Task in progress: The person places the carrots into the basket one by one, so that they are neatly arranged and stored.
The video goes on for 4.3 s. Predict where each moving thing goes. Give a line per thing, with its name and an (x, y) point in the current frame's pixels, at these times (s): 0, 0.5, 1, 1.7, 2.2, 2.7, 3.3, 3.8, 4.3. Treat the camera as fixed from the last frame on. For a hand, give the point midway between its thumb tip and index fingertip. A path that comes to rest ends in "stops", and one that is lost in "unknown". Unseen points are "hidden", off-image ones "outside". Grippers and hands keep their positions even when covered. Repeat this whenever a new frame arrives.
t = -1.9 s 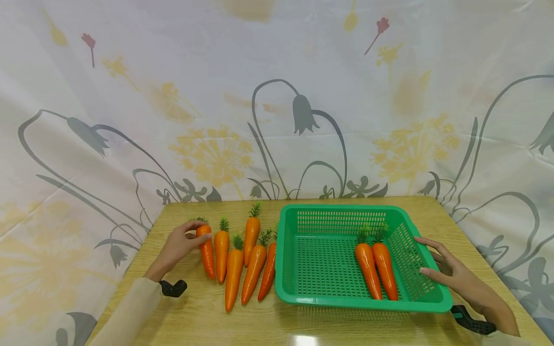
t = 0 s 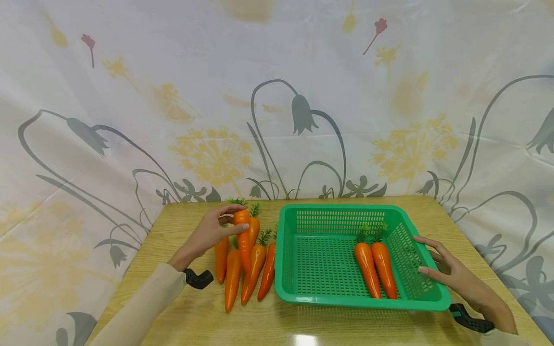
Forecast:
dark orange toy carrot: (244, 238) (256, 239) (269, 240) (288, 242) (303, 246) (317, 247) (328, 246) (338, 252) (346, 257)
left hand: (250, 218) (262, 218) (274, 218) (295, 221) (310, 225) (322, 226) (335, 227) (346, 233) (355, 238)

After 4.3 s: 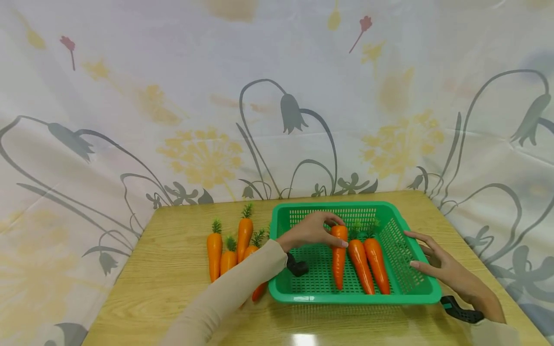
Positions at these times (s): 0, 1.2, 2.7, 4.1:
left hand: (347, 236) (350, 248) (294, 220) (222, 238)

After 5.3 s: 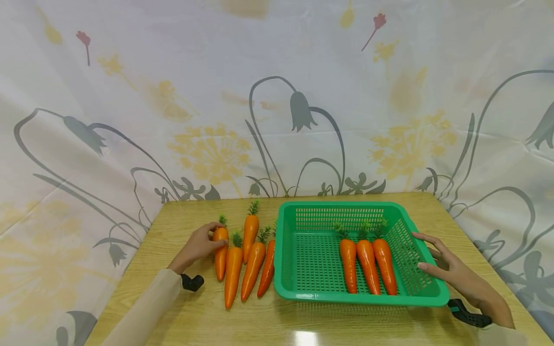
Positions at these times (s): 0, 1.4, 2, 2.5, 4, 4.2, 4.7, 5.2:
orange toy carrot: (221, 251) (222, 244) (231, 241) (238, 240) (271, 241) (276, 241) (290, 242) (302, 241)
left hand: (230, 233) (231, 225) (240, 221) (247, 218) (279, 219) (285, 219) (300, 219) (310, 220)

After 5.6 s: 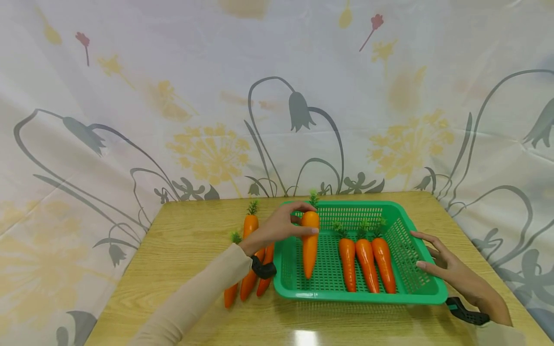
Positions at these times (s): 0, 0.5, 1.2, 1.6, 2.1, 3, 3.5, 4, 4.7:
orange toy carrot: (310, 242) (316, 242) (325, 247) (328, 254) (331, 260) stops
left hand: (318, 220) (325, 222) (335, 229) (338, 238) (342, 245) (335, 245) (326, 225) (299, 221) (264, 228)

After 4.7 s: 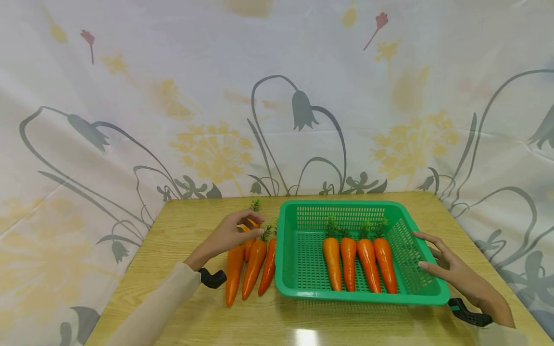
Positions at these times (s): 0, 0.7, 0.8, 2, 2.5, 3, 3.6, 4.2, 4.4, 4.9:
orange toy carrot: (234, 272) (234, 272) (234, 272) (230, 271) (228, 269) (230, 270) (229, 272) (233, 268) (233, 267) (234, 260)
left hand: (266, 227) (246, 240) (245, 241) (247, 252) (244, 249) (244, 247) (243, 247) (243, 241) (244, 240) (248, 234)

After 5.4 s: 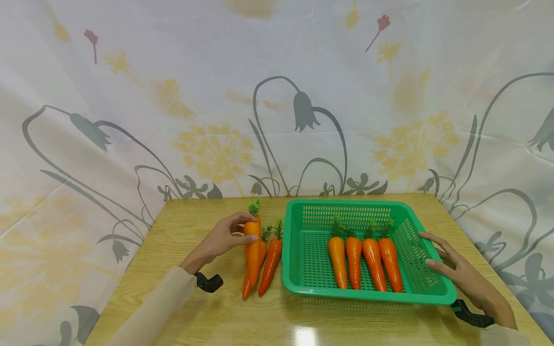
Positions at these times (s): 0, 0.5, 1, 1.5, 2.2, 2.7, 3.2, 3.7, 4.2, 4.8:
orange toy carrot: (253, 252) (261, 250) (271, 247) (284, 245) (307, 240) (321, 245) (326, 249) (319, 253) (325, 257) (321, 259)
left hand: (259, 229) (268, 227) (277, 224) (291, 220) (313, 217) (329, 223) (333, 229) (330, 235) (331, 240) (327, 227)

